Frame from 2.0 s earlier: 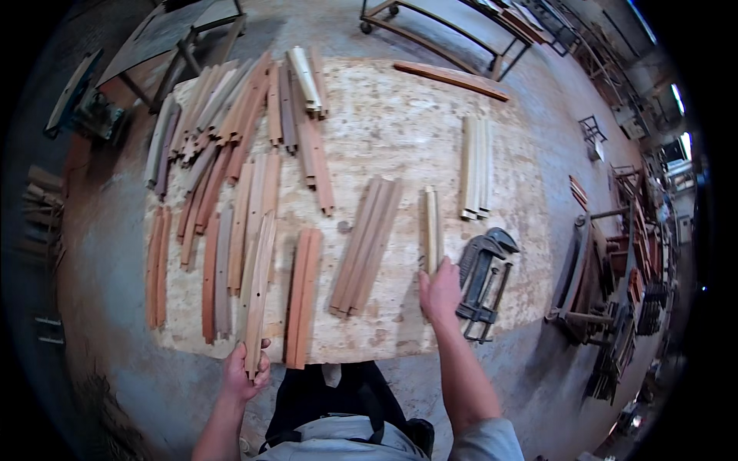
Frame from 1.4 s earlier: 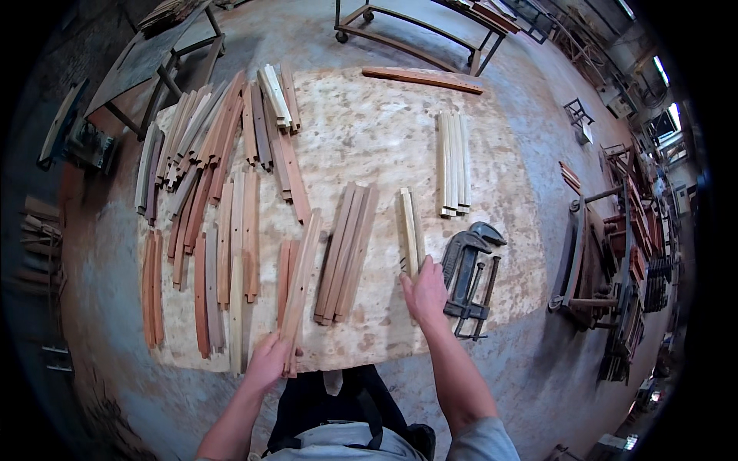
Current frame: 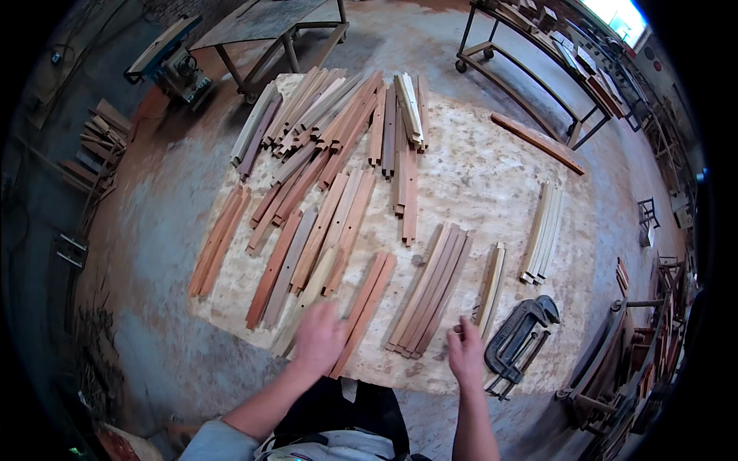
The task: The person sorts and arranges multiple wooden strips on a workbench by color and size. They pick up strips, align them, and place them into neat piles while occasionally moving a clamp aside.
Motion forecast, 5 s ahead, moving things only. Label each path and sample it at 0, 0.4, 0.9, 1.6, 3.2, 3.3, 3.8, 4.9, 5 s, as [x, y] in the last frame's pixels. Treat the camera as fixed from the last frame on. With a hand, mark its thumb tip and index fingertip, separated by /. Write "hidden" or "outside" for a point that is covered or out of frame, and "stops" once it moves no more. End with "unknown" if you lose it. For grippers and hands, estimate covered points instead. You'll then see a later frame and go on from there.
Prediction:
pale yellow and tan wooden strip: [304, 300] [313, 284] [314, 303] [410, 305] [452, 344] [452, 348] [450, 356] [446, 346] [449, 348]
light beige wooden strip: [339, 222] [339, 222] [339, 222] [339, 222] [339, 222] [339, 222] [339, 246] [345, 273] [331, 277]
left hand: [341, 323]/[336, 302] [305, 339]/[301, 321] [301, 340]/[310, 330] [369, 365]/[372, 342] [315, 293]/[305, 280] [324, 279]/[311, 267] [309, 295]/[308, 292] [304, 329]/[299, 317] [301, 318]/[294, 303]
right hand: [451, 332]/[460, 319] [493, 334]/[497, 326] [481, 329]/[501, 314] [377, 329]/[380, 324] [437, 358]/[437, 359] [435, 361]/[435, 361] [432, 369]/[433, 366] [434, 359]/[431, 361] [437, 360]/[434, 362]

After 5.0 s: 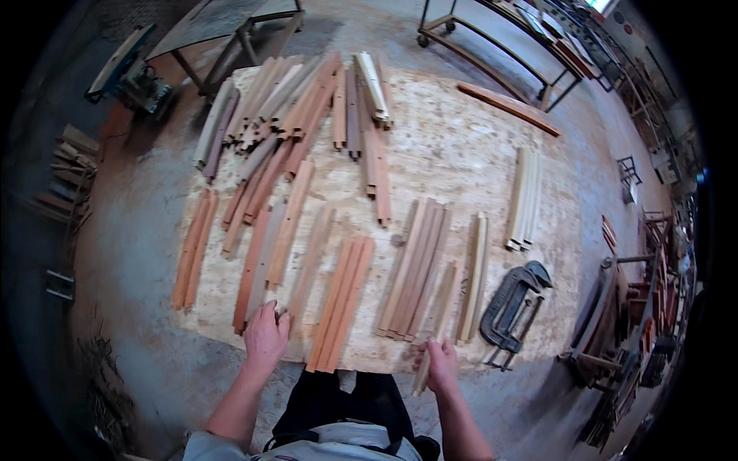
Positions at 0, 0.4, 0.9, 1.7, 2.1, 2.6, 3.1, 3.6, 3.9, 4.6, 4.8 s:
orange-tan wooden strip: [289, 224] [289, 223] [282, 246] [287, 292] [287, 292] [287, 292] [280, 304] [313, 300] stops
red wooden strip with hole: [250, 270] [250, 270] [250, 270] [243, 268] [242, 274] [275, 291] [293, 297] [302, 302] stops
left hand: [284, 317]/[274, 304] [281, 285]/[264, 271] [269, 310]/[261, 303] [246, 312]/[239, 309] [247, 316]/[239, 306] [275, 345]/[260, 324] [278, 359]/[266, 340] [304, 351]/[287, 334] [292, 329]/[277, 315] [276, 320]/[267, 315] [261, 305]/[249, 293]

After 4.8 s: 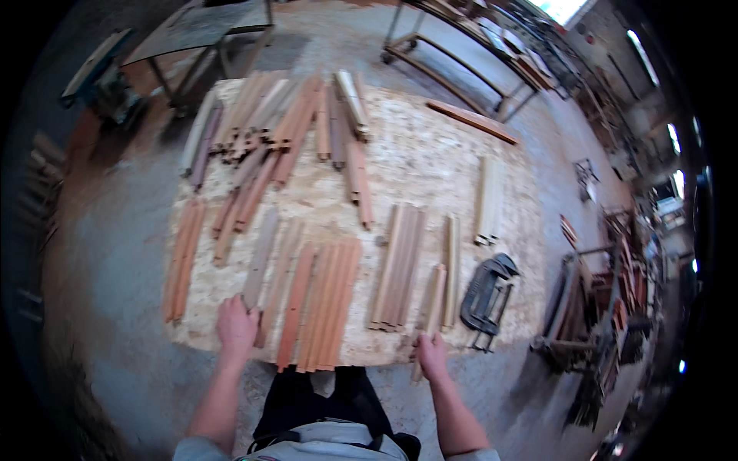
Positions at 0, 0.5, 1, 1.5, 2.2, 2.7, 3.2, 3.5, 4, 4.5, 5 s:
pale yellow and tan wooden strip: [431, 319] [429, 323] [420, 337] [445, 331] [474, 298] [471, 293] [470, 295] [471, 305] [452, 290] [449, 293] [452, 308]
pair of pale yellow wooden strips: [451, 272] [451, 272] [451, 272] [451, 272] [451, 272] [451, 272] [451, 272] [441, 267] [441, 275] [434, 271] [427, 272]
gray-brown wooden strip: [259, 260] [325, 278] [384, 273] [417, 278] [434, 271] [432, 265] [420, 261] [419, 271] stops
left hand: [254, 310]/[241, 299] [307, 317]/[313, 310] [365, 307]/[369, 300] [398, 309]/[403, 304] [424, 316]/[416, 304] [418, 315]/[416, 293] [422, 315]/[419, 292] [435, 314]/[426, 311] [428, 331]/[420, 312] [416, 333]/[410, 324] [189, 297]/[165, 283]
right hand: [422, 334]/[422, 336] [417, 337]/[416, 338] [406, 357]/[407, 358] [427, 357]/[430, 352] [452, 322]/[458, 318] [449, 318]/[455, 313] [449, 319]/[455, 314] [448, 321]/[449, 314] [435, 312]/[438, 306] [434, 313]/[437, 309] [445, 330]/[460, 314]

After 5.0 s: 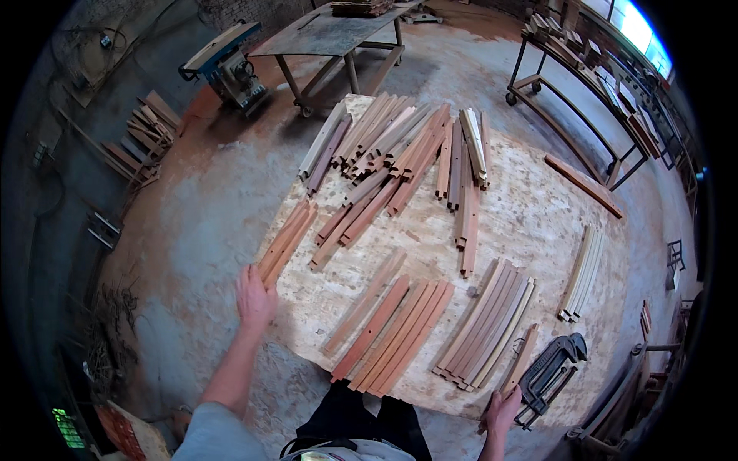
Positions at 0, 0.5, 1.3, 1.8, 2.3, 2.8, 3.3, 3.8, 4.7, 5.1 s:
light beige wooden strip: [364, 303] [364, 303] [364, 303] [364, 303] [377, 305] [388, 314] [392, 319] [430, 327] [442, 341] [423, 342]
pair of orange wooden strips: [289, 244] [294, 241] [285, 286] [289, 298] [287, 311] [290, 299] [290, 296] [289, 298] [292, 306] [290, 308]
reddish-orange wooden strip: [279, 240] [284, 236] [274, 278] [277, 290] [274, 293] [277, 287] [276, 288] [273, 292] [264, 299] [264, 299]
left hand: [273, 286]/[255, 266] [276, 279]/[267, 267] [271, 321]/[260, 304] [279, 334]/[258, 307] [265, 319]/[261, 310] [277, 326]/[268, 311] [288, 329]/[272, 318] [288, 341]/[277, 331] [287, 345]/[279, 339] [285, 344]/[277, 337]
right hand: [497, 394]/[518, 383] [498, 397]/[520, 388] [500, 394]/[518, 388] [386, 355]/[394, 340] [356, 331]/[360, 331] [381, 342]/[395, 326] [388, 347]/[387, 345] [423, 358]/[424, 353] [433, 374]/[434, 370] [415, 375]/[416, 371]

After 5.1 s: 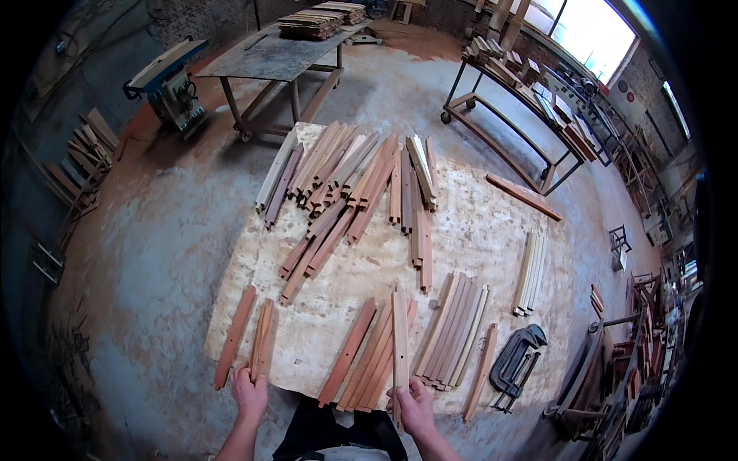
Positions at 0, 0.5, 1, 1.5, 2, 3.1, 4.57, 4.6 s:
pair of orange wooden strips: [262, 342] [266, 346] [306, 331] [301, 342] stops
reddish-orange wooden strip: [234, 337] [234, 337] [234, 337] [237, 329] [284, 333] [286, 342] stops
dark red wooden strip: [330, 242] [330, 242] [330, 242] [330, 242] [330, 242] [292, 265] [278, 338] [278, 338]
left hand: [263, 378]/[253, 372] [269, 385]/[254, 374] [294, 364]/[281, 349] [238, 351]/[232, 342] [272, 348]/[272, 340] [259, 311]/[261, 313] [307, 279]/[304, 268] [313, 279]/[306, 268]

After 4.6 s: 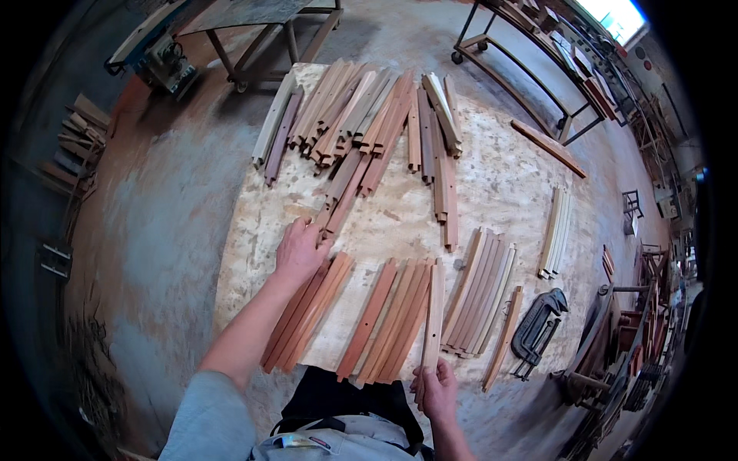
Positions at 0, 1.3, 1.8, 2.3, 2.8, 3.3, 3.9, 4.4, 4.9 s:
light beige wooden strip: [432, 331] [427, 321] [437, 338] [432, 336] [461, 325] [495, 343] [456, 350] [457, 342] [450, 328]
red-brown wooden strip: [348, 197] [281, 303] stops
dark purple wooden strip: [283, 135] [283, 135] [284, 129] [262, 203] [242, 272] [246, 288] [263, 267] stops
pinkish-red wooden strip: [383, 156] [383, 156] [383, 156] [383, 156] [383, 156] [383, 156] [394, 148] [392, 162] [279, 253]
left hand: [325, 239]/[317, 226] [252, 339]/[248, 326] [286, 183]/[274, 177] [252, 260]/[249, 256] [239, 324]/[237, 321] [233, 330]/[224, 320] [373, 210]/[361, 195] [375, 208]/[368, 204] [266, 307]/[262, 296]
right hand: [428, 364]/[426, 362] [425, 356]/[422, 353] [432, 369]/[425, 370] [428, 371]/[422, 370] [455, 367]/[455, 359] [474, 381]/[476, 376] [449, 386]/[442, 383] [442, 379]/[437, 376] [441, 367]/[437, 362]

